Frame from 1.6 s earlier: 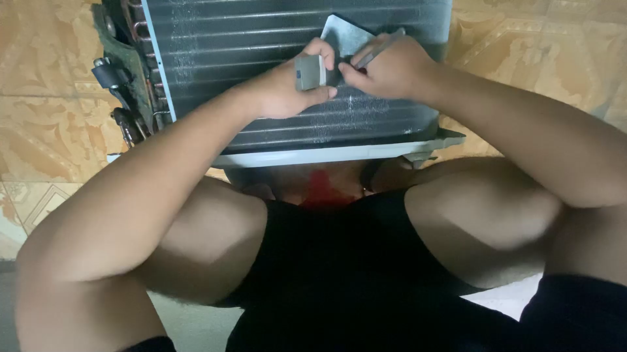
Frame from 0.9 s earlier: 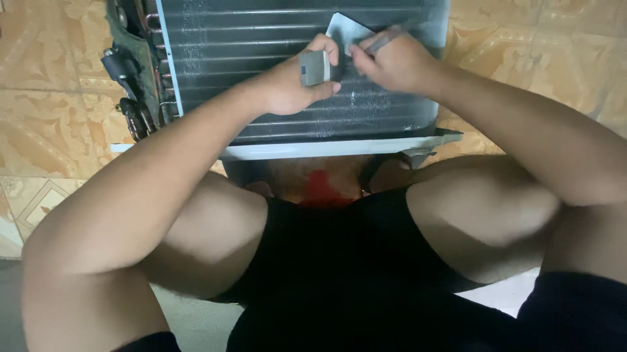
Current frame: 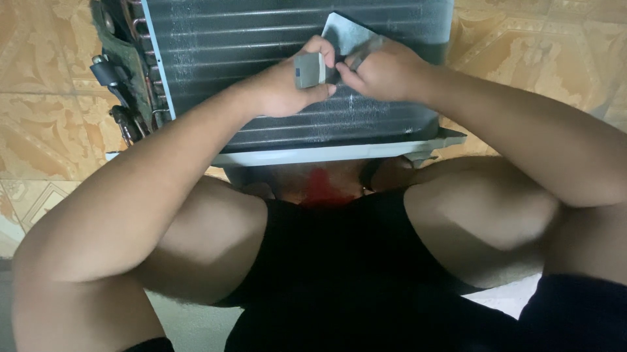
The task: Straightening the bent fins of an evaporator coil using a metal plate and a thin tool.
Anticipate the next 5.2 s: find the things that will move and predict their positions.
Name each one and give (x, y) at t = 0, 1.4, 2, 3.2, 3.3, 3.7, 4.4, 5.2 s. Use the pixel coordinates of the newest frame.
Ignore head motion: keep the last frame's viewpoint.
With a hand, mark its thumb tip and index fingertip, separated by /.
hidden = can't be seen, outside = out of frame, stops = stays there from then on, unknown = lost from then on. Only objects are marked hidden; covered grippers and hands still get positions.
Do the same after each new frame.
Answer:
thin dark metal tool: (365, 54) (370, 38) (385, 37) (364, 47) (365, 50) (377, 39) (361, 43) (383, 34)
right hand: (343, 70)/(362, 79) (348, 60)/(364, 72) (358, 53)/(371, 68) (349, 64)/(365, 74) (350, 64)/(363, 72) (358, 50)/(375, 65) (353, 63)/(366, 75) (364, 56)/(375, 63)

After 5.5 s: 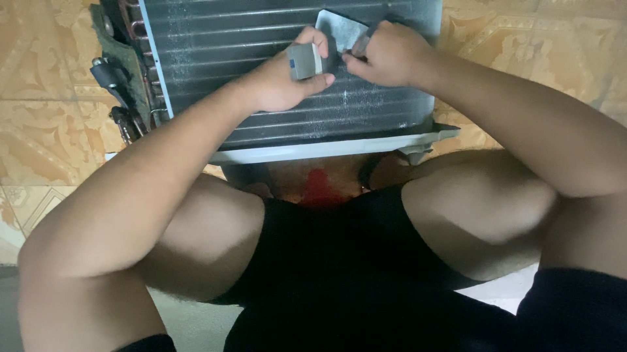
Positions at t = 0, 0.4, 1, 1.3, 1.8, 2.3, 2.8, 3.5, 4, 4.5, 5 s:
gray metal plate with blue mark: (305, 61) (302, 61) (301, 61) (301, 65) (302, 65) (286, 40) (301, 65) (300, 64) (299, 62) (298, 67) (306, 66)
thin dark metal tool: (364, 39) (364, 31) (360, 39) (356, 41) (352, 38) (356, 38) (366, 36) (362, 41) (355, 36) (375, 41) (367, 44)
left hand: (326, 78)/(322, 56) (325, 78)/(321, 56) (320, 77)/(318, 56) (319, 84)/(316, 62) (319, 85)/(318, 62) (310, 61)/(311, 32) (315, 86)/(317, 62) (314, 87)/(320, 64) (312, 86)/(319, 59) (312, 90)/(315, 66) (318, 87)/(323, 65)
right hand: (351, 56)/(365, 66) (350, 59)/(356, 66) (341, 55)/(363, 74) (335, 61)/(356, 75) (337, 63)/(352, 78) (338, 53)/(346, 67) (337, 64)/(353, 79) (335, 69)/(347, 80) (334, 68)/(343, 74) (352, 67)/(359, 67) (345, 63)/(360, 72)

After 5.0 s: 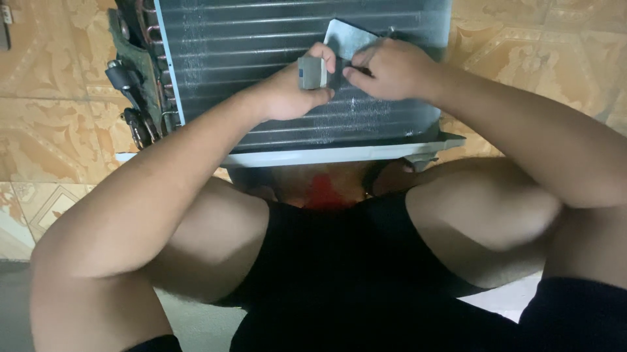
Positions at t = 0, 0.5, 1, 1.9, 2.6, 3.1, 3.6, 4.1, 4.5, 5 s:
gray metal plate with blue mark: (312, 73) (310, 66) (299, 67) (304, 64) (303, 63) (302, 66) (307, 73) (307, 69) (307, 69) (312, 76)
thin dark metal tool: (372, 53) (362, 52) (387, 39) (391, 52) (372, 52) (388, 56) (411, 20) (370, 60) (386, 62) (414, 30)
left hand: (324, 94)/(329, 72) (325, 89)/(330, 64) (319, 85)/(316, 62) (321, 83)/(321, 61) (321, 83)/(320, 61) (319, 84)/(318, 60) (321, 89)/(324, 67) (322, 89)/(327, 68) (320, 91)/(325, 68) (324, 99)/(330, 77)
right hand: (350, 70)/(365, 79) (351, 78)/(364, 88) (358, 75)/(365, 88) (358, 86)/(371, 97) (353, 69)/(364, 74) (360, 73)/(376, 85) (365, 48)/(372, 68) (351, 80)/(368, 94) (356, 85)/(370, 95) (364, 67)/(370, 79)

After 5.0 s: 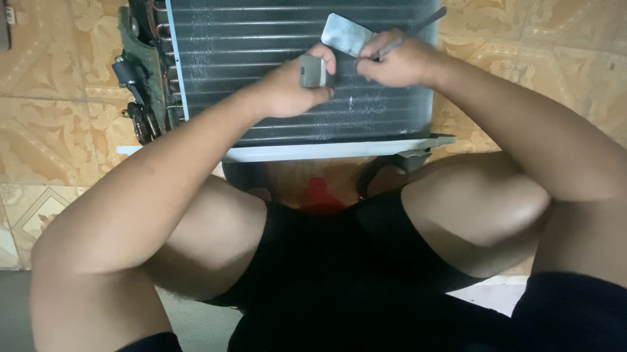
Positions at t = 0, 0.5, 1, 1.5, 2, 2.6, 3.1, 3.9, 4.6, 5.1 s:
thin dark metal tool: (409, 32) (361, 63) (366, 72) (394, 64) (400, 63) (382, 49) (378, 62) (397, 66) (372, 62) (375, 67)
right hand: (363, 67)/(367, 79) (345, 79)/(354, 88) (344, 93)/(353, 96) (346, 80)/(354, 95) (364, 76)/(374, 81) (346, 62)/(373, 84) (348, 69)/(368, 87) (352, 80)/(376, 97) (344, 81)/(370, 90) (345, 77)/(367, 97)

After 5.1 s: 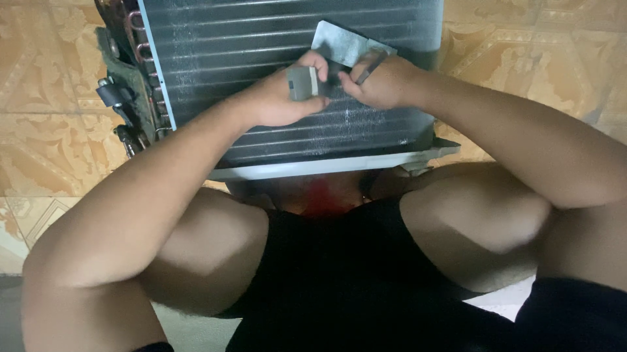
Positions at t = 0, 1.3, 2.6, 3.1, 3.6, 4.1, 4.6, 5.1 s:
thin dark metal tool: (372, 66) (393, 34) (379, 42) (378, 66) (378, 70) (371, 61) (376, 73) (384, 45)
right hand: (341, 78)/(366, 98) (346, 54)/(366, 94) (347, 60)/(355, 59) (344, 73)/(352, 78) (337, 86)/(356, 97) (335, 80)/(362, 99) (339, 80)/(355, 91) (337, 67)/(377, 85)

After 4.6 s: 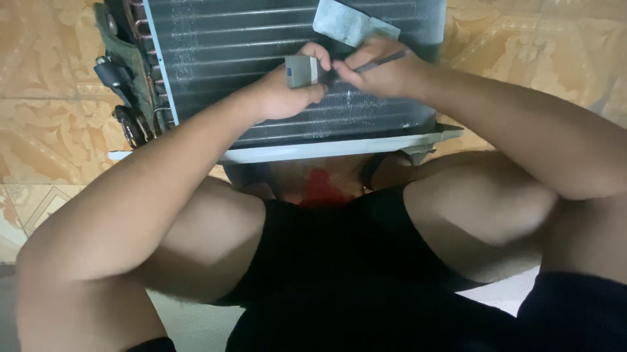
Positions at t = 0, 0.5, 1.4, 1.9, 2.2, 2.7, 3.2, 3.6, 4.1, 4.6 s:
thin dark metal tool: (379, 62) (388, 33) (377, 43) (382, 35) (377, 41) (371, 44) (384, 51) (393, 27) (364, 49) (364, 61)
right hand: (342, 69)/(358, 81) (341, 55)/(380, 75) (350, 68)/(372, 81) (346, 50)/(371, 63) (348, 56)/(375, 79) (343, 68)/(371, 82) (350, 66)/(374, 80) (345, 56)/(374, 77) (340, 79)/(354, 85) (336, 80)/(354, 86)

